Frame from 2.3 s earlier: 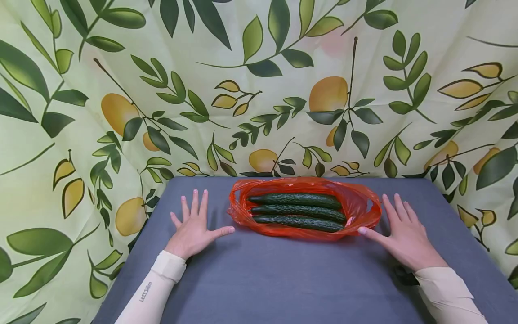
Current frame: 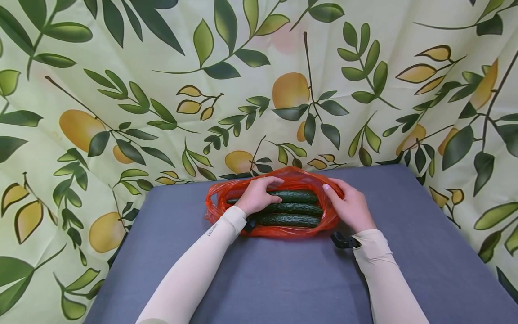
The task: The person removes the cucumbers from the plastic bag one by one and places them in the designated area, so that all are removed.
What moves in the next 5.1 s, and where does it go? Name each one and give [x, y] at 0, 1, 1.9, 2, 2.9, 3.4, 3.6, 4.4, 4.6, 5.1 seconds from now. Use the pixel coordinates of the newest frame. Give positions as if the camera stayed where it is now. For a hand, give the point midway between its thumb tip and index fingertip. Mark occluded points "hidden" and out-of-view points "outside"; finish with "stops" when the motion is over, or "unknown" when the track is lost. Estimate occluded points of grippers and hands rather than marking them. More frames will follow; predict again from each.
green cucumber: [275, 196] [274, 196] [280, 194] [282, 195] [261, 248] [258, 251] [259, 254] [260, 248] stops
left hand: [286, 191] [288, 197] [291, 196] [292, 197] [272, 250] [271, 252] [272, 254] [270, 250] [271, 249] [276, 226]

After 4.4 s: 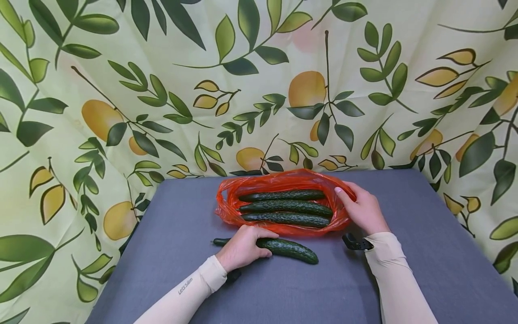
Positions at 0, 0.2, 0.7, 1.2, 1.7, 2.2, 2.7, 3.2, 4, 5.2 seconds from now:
green cucumber: [282, 195] [282, 195] [282, 195] [282, 195] [289, 194] [288, 194] [288, 194] [284, 196] [293, 217] [265, 262]
left hand: [279, 247] [280, 247] [286, 223] [293, 195] [293, 193] [294, 195] [294, 194] [293, 195] [299, 216] [273, 264]

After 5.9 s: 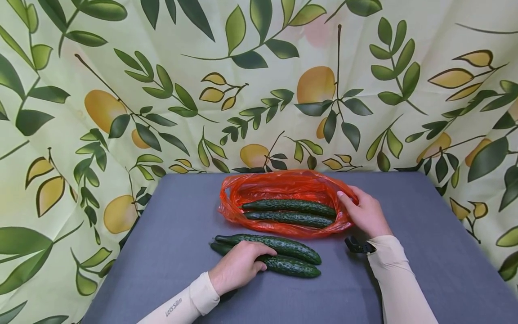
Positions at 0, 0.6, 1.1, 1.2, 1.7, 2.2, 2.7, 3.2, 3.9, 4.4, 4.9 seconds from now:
green cucumber: [289, 205] [289, 205] [289, 205] [289, 205] [292, 206] [293, 205] [293, 206] [294, 203] [298, 199] [301, 207] [292, 231]
left hand: [275, 264] [283, 230] [297, 205] [297, 203] [298, 201] [299, 203] [300, 206] [300, 204] [305, 200] [310, 208] [298, 232]

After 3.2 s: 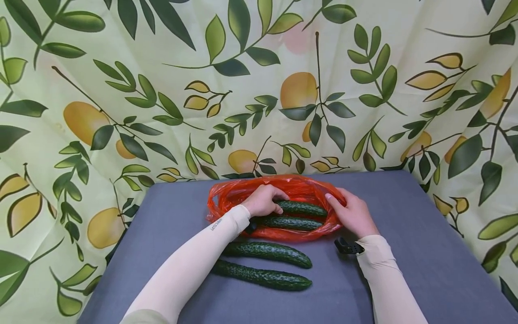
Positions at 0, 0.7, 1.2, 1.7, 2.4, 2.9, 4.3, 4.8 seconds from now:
green cucumber: [283, 207] [287, 203] [290, 211] [281, 236] [255, 259] [256, 262] [260, 259] [260, 259]
left hand: [289, 207] [294, 204] [297, 212] [287, 237] [263, 259] [265, 263] [274, 239] [284, 217]

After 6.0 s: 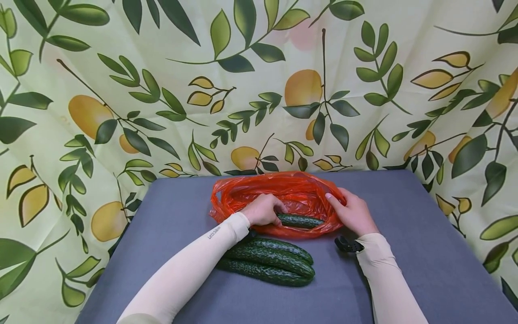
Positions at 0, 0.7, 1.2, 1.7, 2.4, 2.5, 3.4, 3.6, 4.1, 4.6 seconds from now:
green cucumber: [282, 220] [280, 217] [280, 214] [283, 206] [293, 207] [291, 208] [257, 235] [257, 237] stops
left hand: [288, 221] [289, 219] [287, 215] [287, 207] [298, 208] [297, 209] [265, 236] [265, 239] stops

